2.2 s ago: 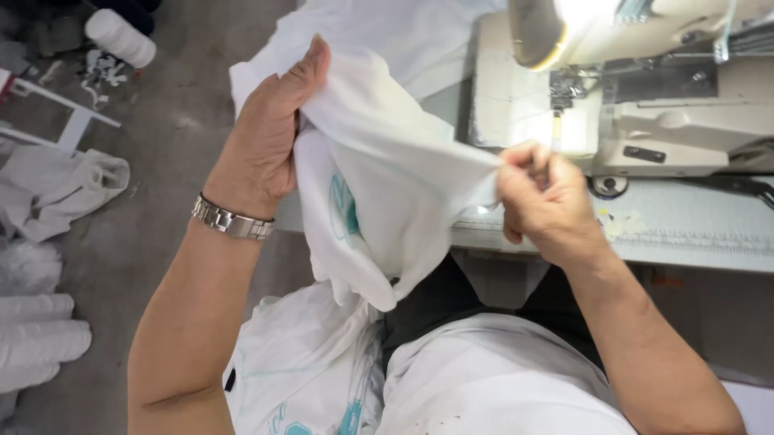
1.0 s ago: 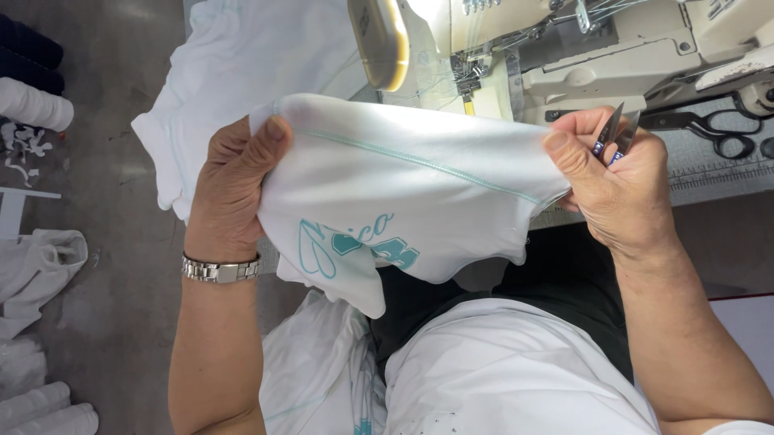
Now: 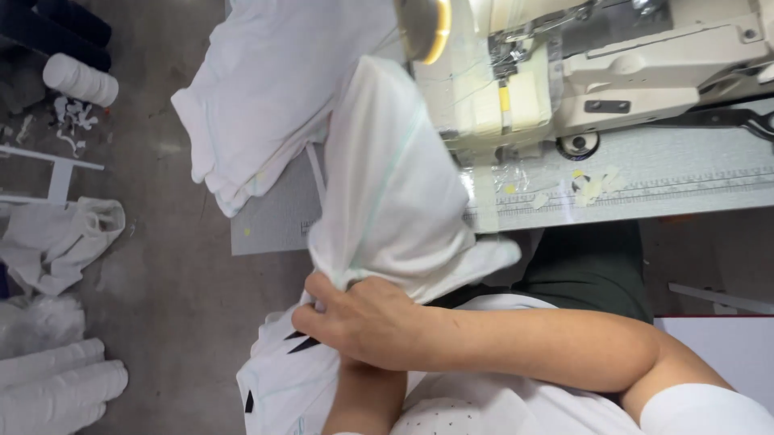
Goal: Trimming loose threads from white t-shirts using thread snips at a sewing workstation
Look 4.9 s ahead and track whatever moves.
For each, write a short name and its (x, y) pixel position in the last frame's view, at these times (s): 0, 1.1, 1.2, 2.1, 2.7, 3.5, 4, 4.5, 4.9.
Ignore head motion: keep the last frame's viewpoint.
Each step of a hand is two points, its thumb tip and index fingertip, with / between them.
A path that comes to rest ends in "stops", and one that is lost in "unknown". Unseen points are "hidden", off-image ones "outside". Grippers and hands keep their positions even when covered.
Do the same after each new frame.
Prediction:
white t-shirt with teal print: (393, 193) (250, 214) (229, 220) (238, 273) (411, 208) (557, 185) (503, 174) (496, 178) (520, 191)
blue thread snips: (304, 340) hidden hidden (223, 224) (516, 190) (635, 195) (721, 198) (726, 189) (726, 204)
left hand: (330, 122)/(335, 103) (219, 299)/(232, 287) (166, 285)/(179, 283) unknown

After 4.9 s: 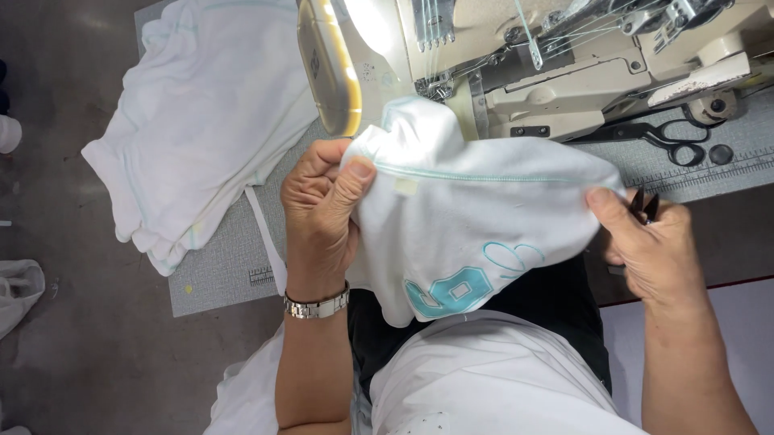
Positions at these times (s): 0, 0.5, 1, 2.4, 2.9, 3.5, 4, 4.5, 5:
white t-shirt with teal print: (466, 217) (456, 194) (446, 188) (436, 231) (432, 229) (340, 224) (305, 225) (466, 208) (475, 215)
blue thread snips: (643, 208) (501, 259) (483, 236) (616, 204) (622, 188) (630, 169) stops
left hand: (364, 165)/(360, 157) (384, 186)/(379, 180) (415, 228)/(401, 218) (343, 173)/(358, 169) (333, 171)/(338, 169) (198, 173)/(215, 174) (133, 199)/(149, 195) (328, 164)/(332, 165) (336, 162)/(340, 163)
right hand: (601, 193)/(612, 204) (447, 234)/(446, 231) (442, 214)/(442, 226) (597, 211)/(604, 172) (590, 167)/(580, 170) (446, 224)/(443, 224) (471, 177)/(458, 161) (654, 107)/(642, 113) (660, 128)/(579, 112)

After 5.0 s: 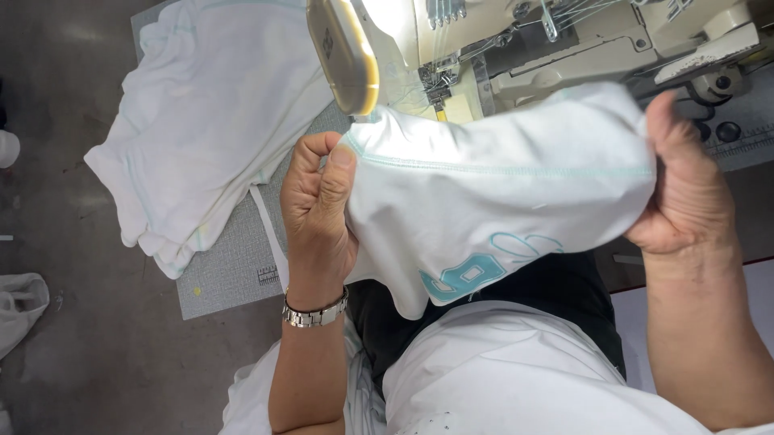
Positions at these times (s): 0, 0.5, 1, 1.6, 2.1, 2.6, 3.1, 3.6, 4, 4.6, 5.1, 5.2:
white t-shirt with teal print: (484, 199) (487, 198) (472, 210) (452, 202) (446, 199) (394, 261) (116, 203) (356, 193) (366, 185) (397, 165) stops
left hand: (342, 153)/(346, 154) (378, 155)/(350, 124) (359, 136)/(334, 107) (368, 138)/(339, 104) (385, 141)/(358, 102) (304, 353)/(353, 161) (89, 124)/(143, 79) (398, 152)/(374, 137) (406, 143)/(408, 163) (408, 83)/(409, 53) (395, 98)/(391, 62) (396, 101)/(390, 62)
right hand: (666, 102)/(582, 93) (629, 140)/(625, 124) (563, 253)/(502, 203) (490, 173)/(482, 170) (447, 162)/(415, 136) (375, 353)/(355, 345) (237, 211)/(247, 198) (446, 146)/(444, 158) (454, 158)/(467, 145) (479, 115)/(480, 110) (471, 107)/(510, 88) (461, 114)/(513, 111)

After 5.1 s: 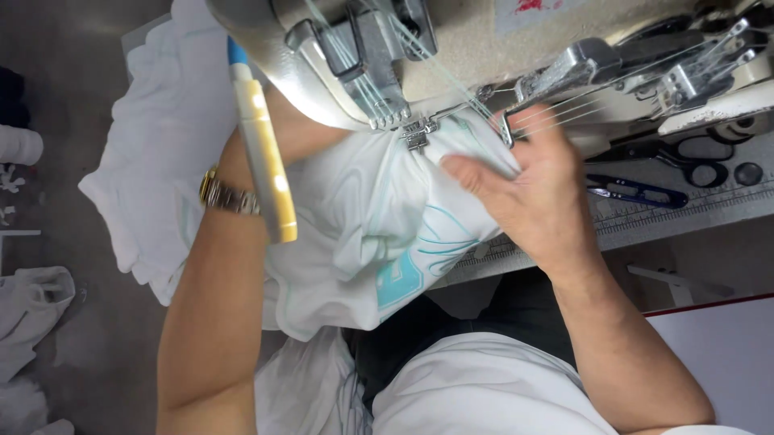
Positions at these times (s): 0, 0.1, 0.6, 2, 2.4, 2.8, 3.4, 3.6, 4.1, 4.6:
white t-shirt with teal print: (375, 230) (373, 229) (395, 229) (378, 235) (351, 244) (341, 243) (381, 247) (390, 247) (385, 241) (403, 231)
left hand: (371, 156)/(370, 113) (370, 162)/(368, 115) (386, 149)/(387, 107) (320, 250)/(330, 234) (491, 302)/(499, 291) (403, 349)/(418, 332) (368, 162)/(302, 107) (377, 179)/(358, 133) (384, 169)/(353, 112) (337, 95)/(311, 70)
right hand: (454, 161)/(496, 143) (443, 168)/(497, 169) (533, 137)/(538, 130) (478, 206)/(479, 197) (457, 226)/(442, 185) (482, 233)/(485, 208) (460, 200)/(468, 191) (489, 188)/(507, 201) (449, 184)/(486, 128) (495, 166)/(508, 163)

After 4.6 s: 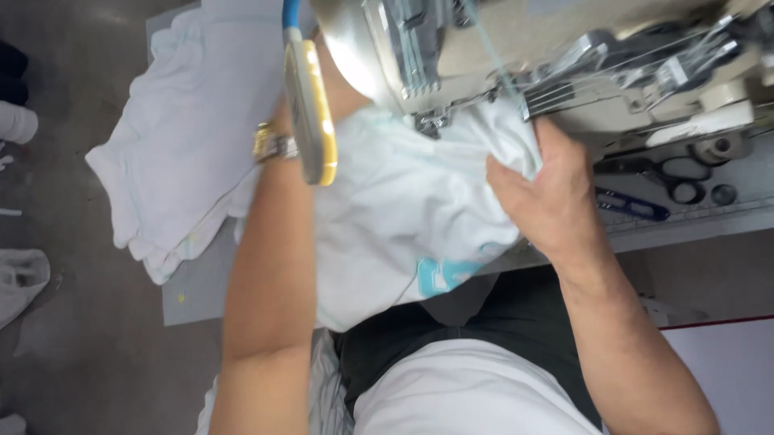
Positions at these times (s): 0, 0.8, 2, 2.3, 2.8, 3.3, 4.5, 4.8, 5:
white t-shirt with teal print: (405, 217) (410, 223) (419, 218) (420, 217) (418, 223) (422, 222) (416, 217) stops
left hand: (354, 85)/(333, 59) (388, 127)/(377, 122) (387, 116)/(382, 113) (384, 93)/(378, 90) (397, 138)/(388, 136) (379, 98)/(364, 83) (418, 143)/(373, 147) (386, 136)/(371, 119) (384, 114)/(375, 94)
right hand: (496, 161)/(508, 160) (440, 148)/(457, 148) (449, 138)/(458, 113) (479, 132)/(510, 144) (463, 143)/(486, 154) (485, 125)/(506, 127) (486, 177)/(504, 138) (475, 156)/(490, 132) (492, 148)/(495, 90)

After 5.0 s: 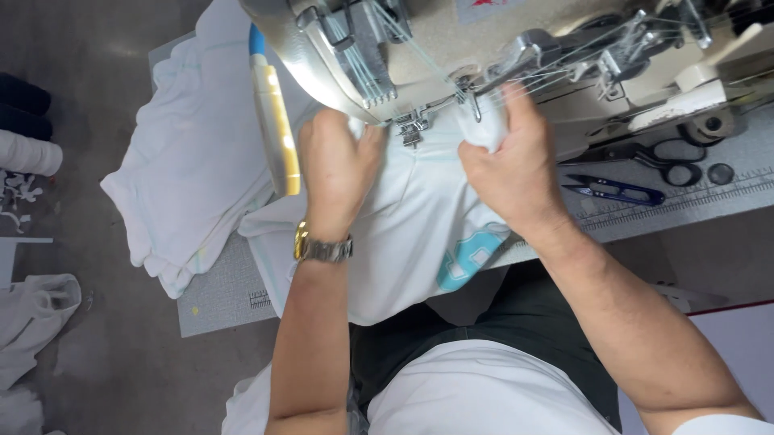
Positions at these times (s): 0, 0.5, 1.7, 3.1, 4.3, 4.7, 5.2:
white t-shirt with teal print: (411, 217) (408, 214) (362, 186) (395, 210) (398, 194) (401, 198) (405, 199)
left hand: (371, 125)/(361, 107) (404, 75)/(357, 17) (420, 224)/(425, 207) (388, 264)/(388, 202) (380, 91)/(373, 71) (366, 126)/(361, 116) (362, 126)/(358, 122)
right hand: (477, 149)/(475, 93) (468, 198)/(494, 160) (448, 227)/(420, 227) (487, 188)/(462, 206) (459, 149)/(441, 153) (463, 145)/(445, 149) (459, 150)/(439, 153)

